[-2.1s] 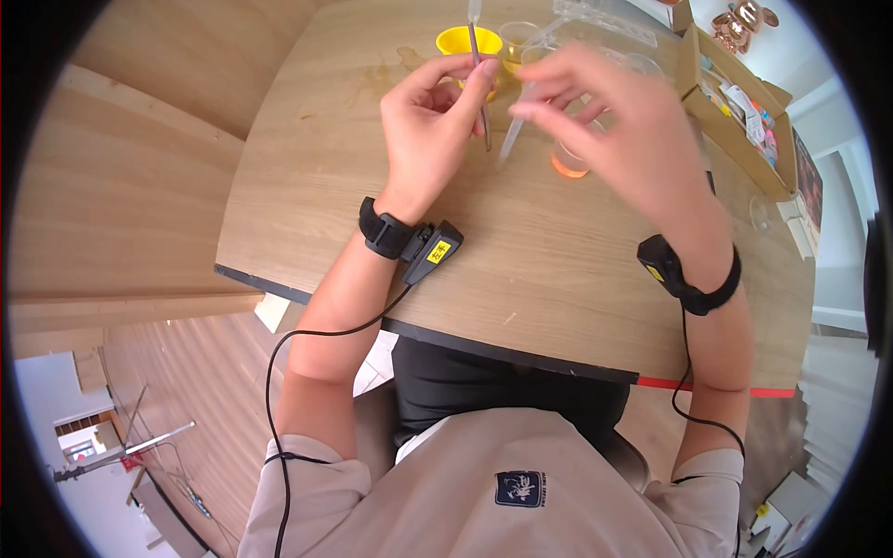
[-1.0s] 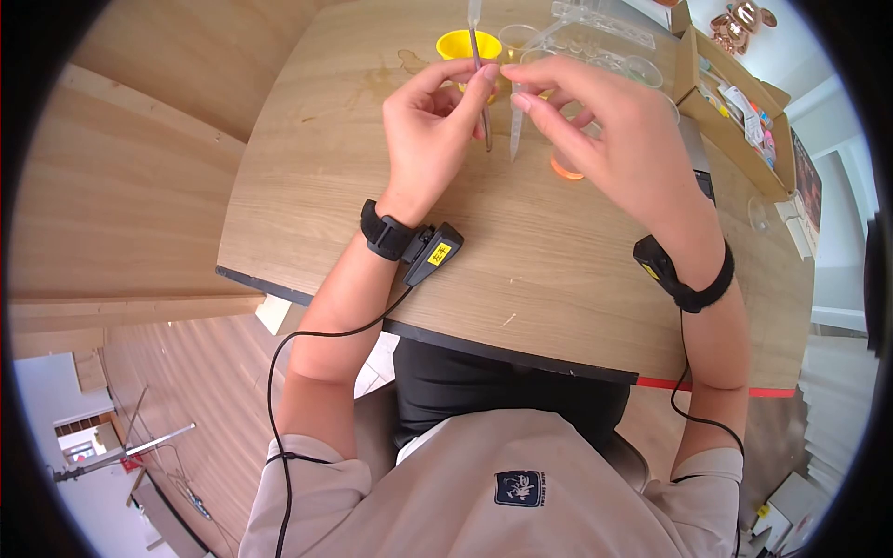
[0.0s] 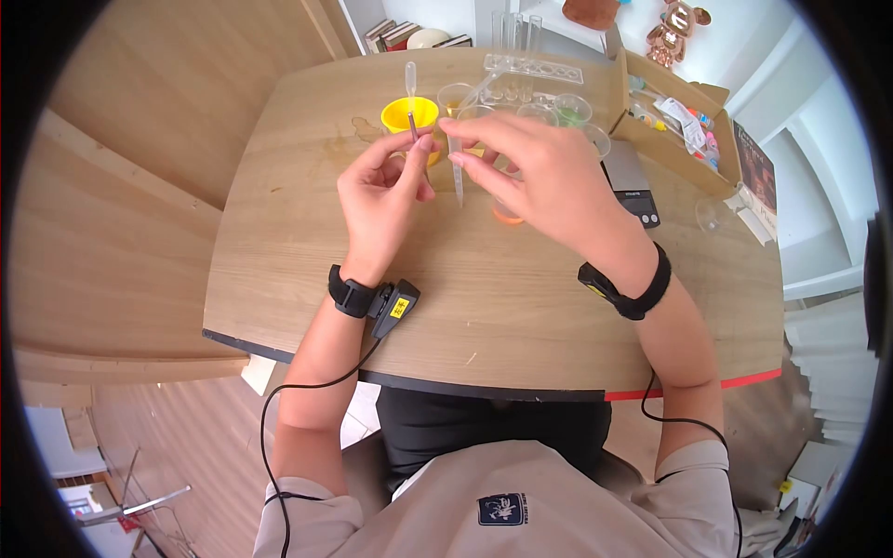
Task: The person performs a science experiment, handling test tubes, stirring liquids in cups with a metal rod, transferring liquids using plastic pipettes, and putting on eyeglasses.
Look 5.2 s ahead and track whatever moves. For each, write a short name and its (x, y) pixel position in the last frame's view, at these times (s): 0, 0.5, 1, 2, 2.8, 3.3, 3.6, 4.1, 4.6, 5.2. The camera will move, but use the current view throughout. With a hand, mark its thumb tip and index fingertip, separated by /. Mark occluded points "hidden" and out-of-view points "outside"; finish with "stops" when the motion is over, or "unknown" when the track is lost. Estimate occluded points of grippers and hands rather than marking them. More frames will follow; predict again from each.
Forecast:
left hand: (427, 146)/(428, 133) (431, 152)/(429, 135) (428, 149)/(427, 133) (425, 149)/(425, 134) (422, 149)/(421, 134) (417, 148)/(418, 132) (415, 148)/(416, 133) (413, 148)/(415, 132) stops
right hand: (471, 159)/(456, 132) (467, 160)/(466, 135) (460, 169)/(468, 144) (458, 168)/(467, 146) (466, 150)/(472, 126) (471, 136)/(479, 114) (472, 134)/(482, 115) (467, 137)/(473, 115) (462, 139)/(466, 114) (454, 143)/(462, 117)

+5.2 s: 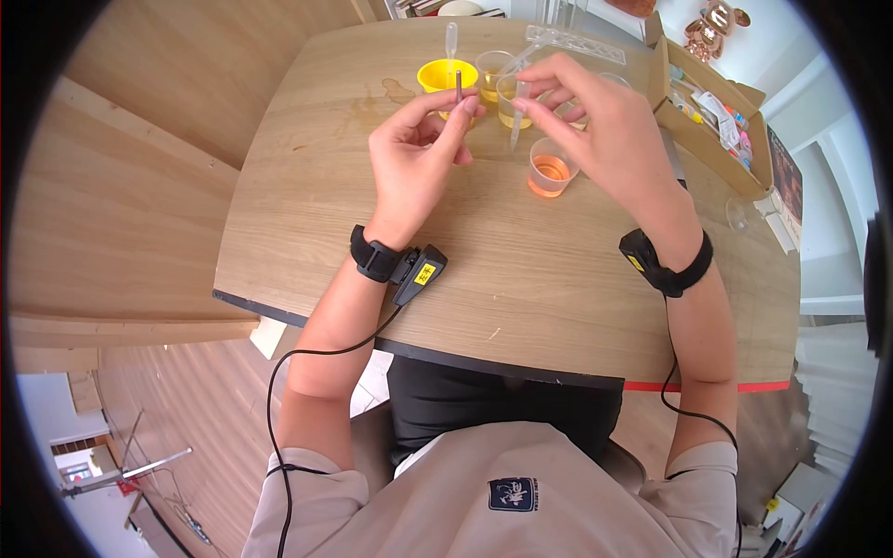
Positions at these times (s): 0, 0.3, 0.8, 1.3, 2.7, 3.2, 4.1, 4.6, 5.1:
thin metal stirring rod: (459, 109) (458, 109) (455, 109) (453, 109) (444, 110) (443, 110) (438, 110) (406, 90) (428, 110)
clear plastic pipette: (518, 117) (516, 117) (513, 117) (509, 117) (500, 117) (498, 117) (493, 117) (658, 52) (682, 66)
left hand: (466, 107)/(470, 94) (466, 108)/(468, 94) (463, 109)/(465, 94) (461, 108)/(462, 94) (454, 108)/(455, 94) (451, 108)/(452, 95) (445, 108)/(448, 95) (389, 77)/(387, 68) (407, 95)/(389, 82)
right hand: (523, 107)/(534, 82) (522, 107)/(533, 83) (520, 107)/(529, 84) (516, 108)/(525, 84) (507, 108)/(514, 85) (503, 108)/(511, 85) (503, 101)/(509, 75) (723, 42)/outside (707, 54)/(721, 57)

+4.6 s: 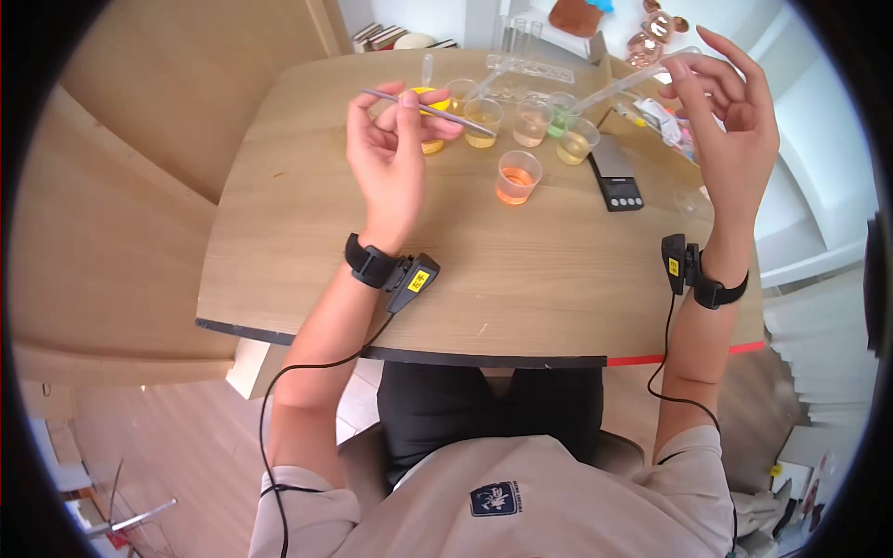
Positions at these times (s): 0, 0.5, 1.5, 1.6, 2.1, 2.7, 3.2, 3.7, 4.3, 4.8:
thin metal stirring rod: (426, 110) (442, 129) (441, 134) (441, 134) (432, 135) (445, 142) (451, 142) (450, 142) hidden hidden
clear plastic pipette: (628, 81) (644, 89) (589, 144) (580, 145) (527, 170) (529, 190) (599, 135) (569, 161) stops
left hand: (415, 97)/(408, 91) (426, 115)/(407, 103) (427, 124)/(413, 119) (427, 123)/(413, 119) (428, 123)/(416, 110) (445, 126)/(440, 114) stops
right hand: (675, 70)/(691, 37) (662, 79)/(672, 79) (605, 154)/(619, 147) (599, 155)/(608, 145) (554, 178)/(542, 165) (539, 194)/(531, 181) (611, 137)/(602, 131) (572, 163)/(587, 164) (576, 158)/(593, 159) (569, 153)/(583, 162)

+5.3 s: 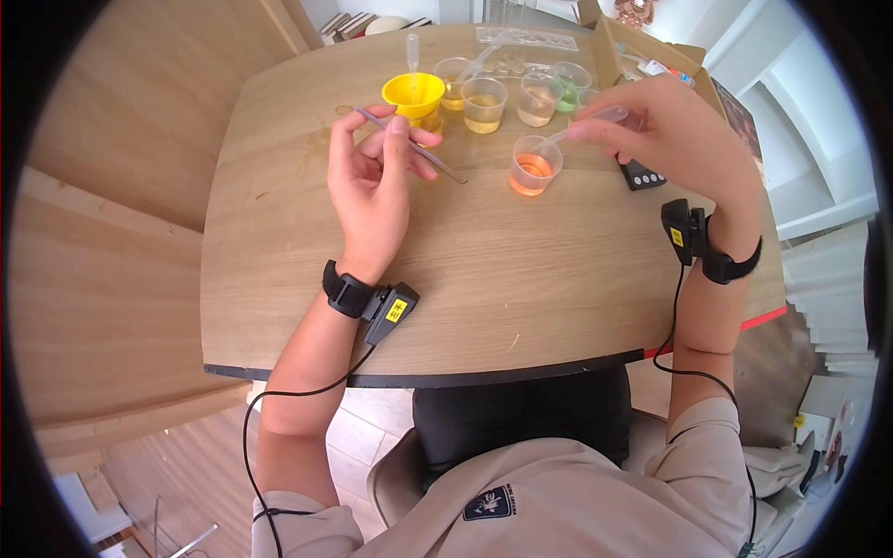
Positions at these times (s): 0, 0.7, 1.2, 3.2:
clear plastic pipette: (573, 130) (591, 126) (588, 128) (581, 129)
right hand: (578, 136)/(603, 134) (596, 116)/(614, 128) stops

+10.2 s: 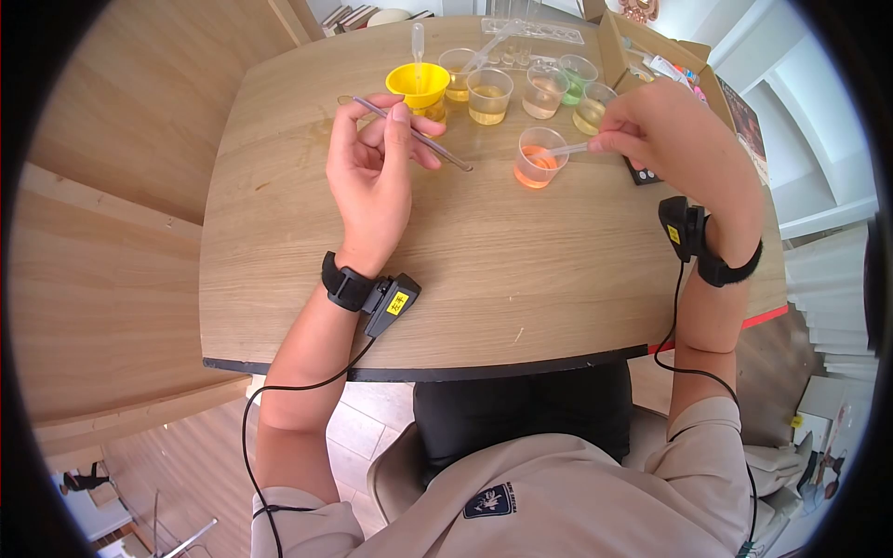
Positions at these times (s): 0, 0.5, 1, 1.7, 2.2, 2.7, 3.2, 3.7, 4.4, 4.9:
clear plastic pipette: (586, 146) (599, 146) (615, 133) (595, 130) (587, 144) (601, 144) (607, 147) (600, 147) (603, 150) (609, 153)
left hand: (404, 112)/(402, 98) (404, 113)/(402, 100) (403, 113)/(401, 99) (396, 109)/(397, 97) (392, 109)/(393, 99) (387, 108)/(393, 98) (390, 108)/(394, 99) (390, 107)/(394, 98) (413, 114)/(409, 112) (420, 114)/(419, 112)
right hand: (601, 141)/(625, 137) (610, 139)/(635, 141) (636, 134)/(650, 126) (618, 128)/(616, 114) (612, 141)/(607, 131) (629, 147)/(623, 133) (630, 147)/(625, 137) (628, 151)/(619, 134) (625, 155)/(620, 142) (635, 158)/(626, 143)

